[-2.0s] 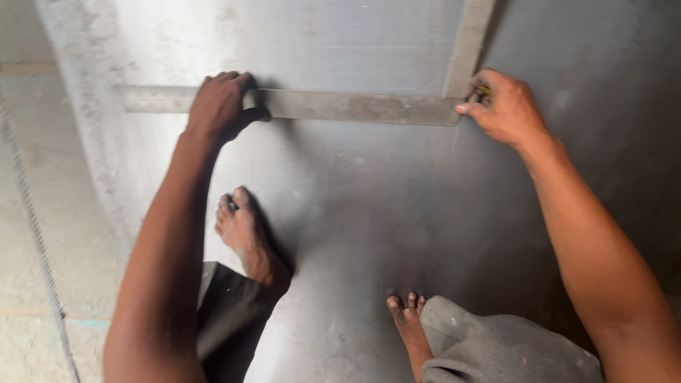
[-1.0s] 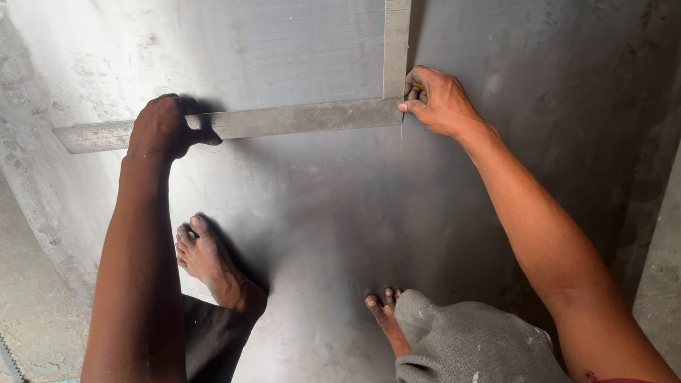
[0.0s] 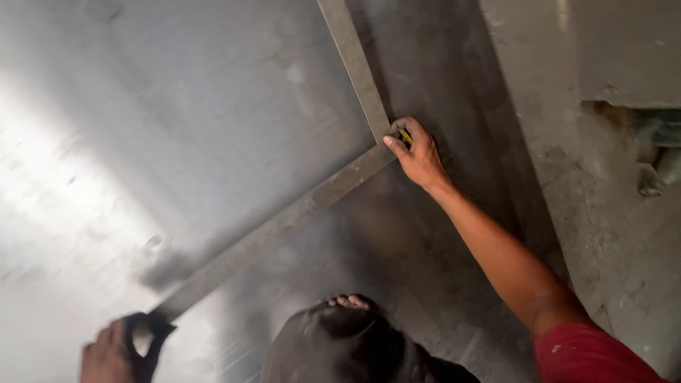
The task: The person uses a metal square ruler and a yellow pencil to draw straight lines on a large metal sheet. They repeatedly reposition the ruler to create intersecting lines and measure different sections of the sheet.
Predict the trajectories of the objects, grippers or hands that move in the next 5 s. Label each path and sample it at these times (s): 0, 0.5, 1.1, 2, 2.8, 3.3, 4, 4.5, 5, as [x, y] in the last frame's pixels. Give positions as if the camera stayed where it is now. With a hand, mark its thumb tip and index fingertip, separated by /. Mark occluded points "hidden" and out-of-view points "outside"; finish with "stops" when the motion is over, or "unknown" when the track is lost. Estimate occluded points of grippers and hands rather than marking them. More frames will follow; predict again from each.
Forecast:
metal L-shaped square ruler: [309, 204] [385, 189] [376, 188] [279, 84] [307, 18] [318, 12] [315, 14] stops
short yellow marking pencil: [405, 136] hidden hidden [421, 107] [418, 93] [359, 28] [362, 23] [346, 21] [346, 146]
left hand: [171, 329]/[143, 319] [280, 277]/[264, 269] [283, 269]/[266, 260] [225, 137]/[188, 144] [250, 81]/[211, 73] [256, 77]/[216, 58] [255, 78]/[218, 61] [257, 78]/[218, 59] [253, 78]/[214, 56]
right hand: [386, 136]/[395, 127] [457, 161]/[457, 148] [451, 157]/[453, 141] [414, 103]/[410, 87] [409, 93]/[411, 84] [354, 37]/[355, 23] [356, 31]/[357, 18] [349, 25]/[349, 22] [351, 146]/[352, 144]

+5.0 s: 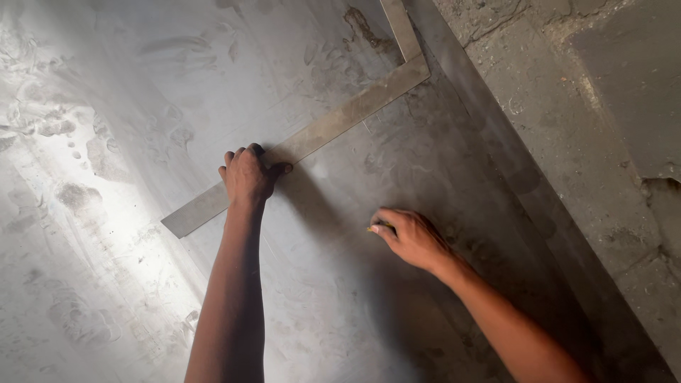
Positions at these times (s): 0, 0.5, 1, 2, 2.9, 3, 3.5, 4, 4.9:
metal L-shaped square ruler: [343, 118] [321, 152] [299, 196] [298, 196] [352, 178] [371, 206] [409, 261] [407, 252] [401, 250]
short yellow marking pencil: [372, 229] [429, 183] [384, 115] hidden [415, 249] [425, 260] hidden hidden hidden
left hand: [291, 171]/[262, 156] [268, 184]/[248, 197] [243, 229]/[224, 254] [242, 225]/[221, 247] [294, 226]/[297, 217] [313, 247]/[315, 241] [335, 333]/[320, 305] [291, 357]/[274, 331] [281, 339]/[274, 310]
right hand: [377, 229]/[379, 226] [436, 192]/[435, 181] [388, 129]/[391, 105] [376, 140]/[365, 115] [421, 259]/[414, 237] [429, 266]/[424, 246] [468, 242]/[468, 239] [470, 231]/[477, 215] [475, 231]/[485, 213]

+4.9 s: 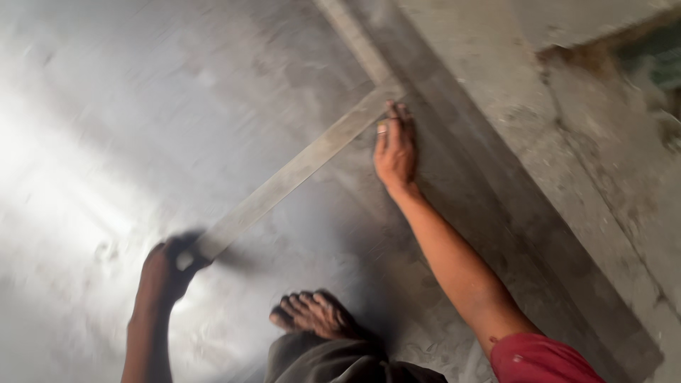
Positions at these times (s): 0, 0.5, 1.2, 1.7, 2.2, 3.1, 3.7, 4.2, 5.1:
metal L-shaped square ruler: [314, 155] [327, 144] [323, 146] [326, 143] [248, 170] [161, 166] [182, 176] [181, 176] [191, 183]
short yellow marking pencil: hidden [284, 215] [255, 230] [277, 221] [299, 212] hidden hidden hidden [294, 247]
left hand: [209, 260]/[198, 235] [215, 260]/[197, 246] [220, 258]/[201, 240] [224, 253]/[205, 237] [205, 316]/[173, 310] [189, 177]/[135, 158] [194, 176]/[146, 156] [194, 176]/[148, 155] [194, 174]/[152, 149]
right hand: [382, 124]/[389, 104] [288, 216]/[284, 208] [258, 235]/[251, 227] [290, 245]/[292, 241] [300, 215]/[295, 209] [278, 299]/[279, 256] [280, 299]/[281, 257] [280, 296]/[283, 255] [282, 258]/[281, 234]

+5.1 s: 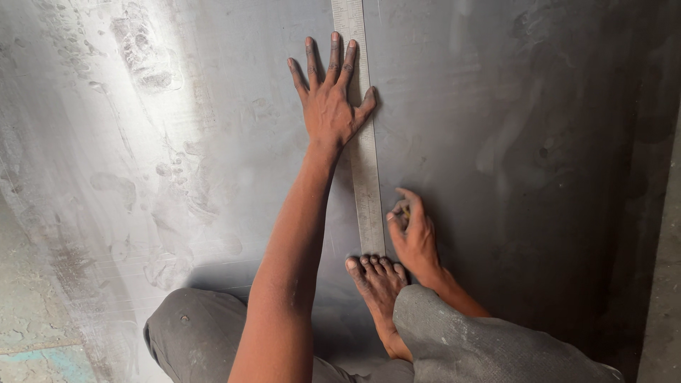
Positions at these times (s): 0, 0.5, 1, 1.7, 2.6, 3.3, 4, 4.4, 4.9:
metal L-shaped square ruler: [362, 96] [361, 93] [356, 87] [358, 88] [358, 88] [357, 89] [357, 84] [360, 87] [336, 50]
short yellow marking pencil: [404, 214] hidden hidden [382, 217] [414, 123] [378, 130] [367, 15] [394, 226] [444, 108]
left hand: [371, 90]/[354, 41] [371, 89]/[351, 44] [370, 89]/[347, 47] [370, 90]/[348, 47] [369, 92]/[352, 45] [360, 89]/[350, 48] [360, 88]/[350, 47] [371, 89]/[350, 46] [319, 118]/[328, 66]
right hand: [389, 216]/[397, 193] [384, 217]/[388, 203] [354, 243]/[379, 209] [356, 242]/[381, 208] [424, 124]/[425, 113] [379, 138]/[375, 114] [368, 33]/[364, 4] [402, 244]/[398, 218] [442, 108]/[439, 90]

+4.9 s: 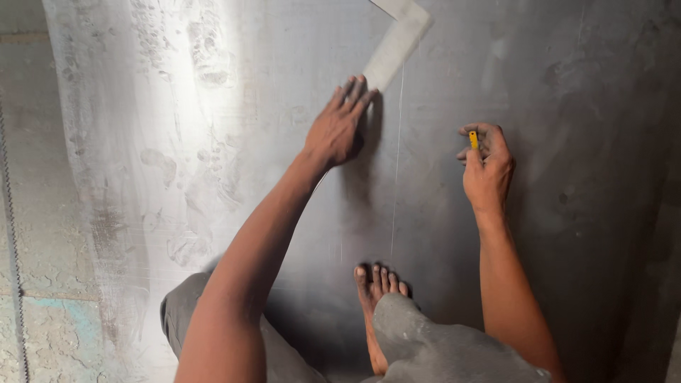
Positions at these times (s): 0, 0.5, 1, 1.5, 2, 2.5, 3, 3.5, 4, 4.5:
metal L-shaped square ruler: [378, 74] [365, 127] [248, 141] [204, 161] [208, 164] [221, 160] [228, 160] [226, 160] [210, 161] [238, 169]
short yellow marking pencil: [473, 141] [466, 95] [363, 72] [311, 122] [312, 149] [338, 149] [353, 155] [352, 157] [364, 163] [325, 204]
left hand: [352, 133]/[368, 88] [293, 144]/[274, 112] [134, 154]/[129, 148] [98, 172]/[89, 160] [103, 175]/[98, 161] [90, 180]/[78, 159] [97, 181]/[83, 164] [100, 181]/[83, 166] [102, 182]/[86, 164] [95, 187]/[91, 176]
right hand: [471, 142]/[471, 125] [430, 109]/[468, 83] [343, 91]/[373, 84] [284, 124]/[311, 118] [289, 151]/[312, 133] [317, 159]/[338, 141] [332, 162]/[349, 149] [333, 162]/[349, 149] [354, 167]/[364, 151] [320, 205]/[326, 194]

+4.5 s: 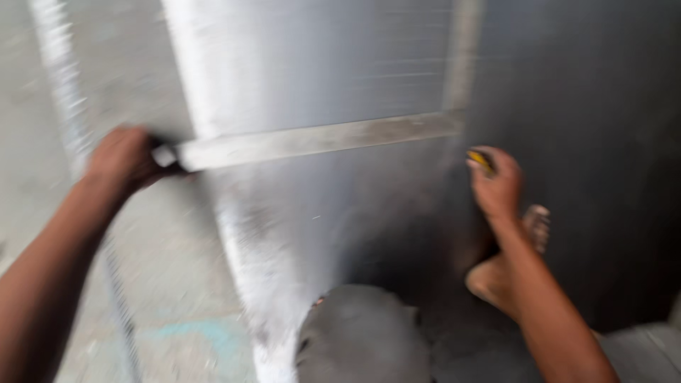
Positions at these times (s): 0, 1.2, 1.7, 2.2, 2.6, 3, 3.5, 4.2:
metal L-shaped square ruler: [356, 134] [367, 133] [370, 133] [354, 143] [336, 147] [330, 150] [331, 146] [330, 143]
short yellow marking pencil: [480, 160] [447, 148] [494, 164] [463, 185] [468, 155] [458, 154] stops
left hand: [188, 179]/[172, 166] [194, 171]/[169, 147] [196, 169]/[167, 145] [181, 179]/[166, 161] [174, 184]/[159, 169] [172, 185]/[156, 169] [180, 182]/[163, 162] [188, 184]/[166, 162]
right hand: [474, 161]/[480, 150] [454, 151]/[456, 148] [492, 164]/[501, 156] [457, 186]/[463, 176] [458, 156]/[462, 148] [456, 158]/[459, 153] [457, 191]/[455, 188] [457, 155]/[457, 153]

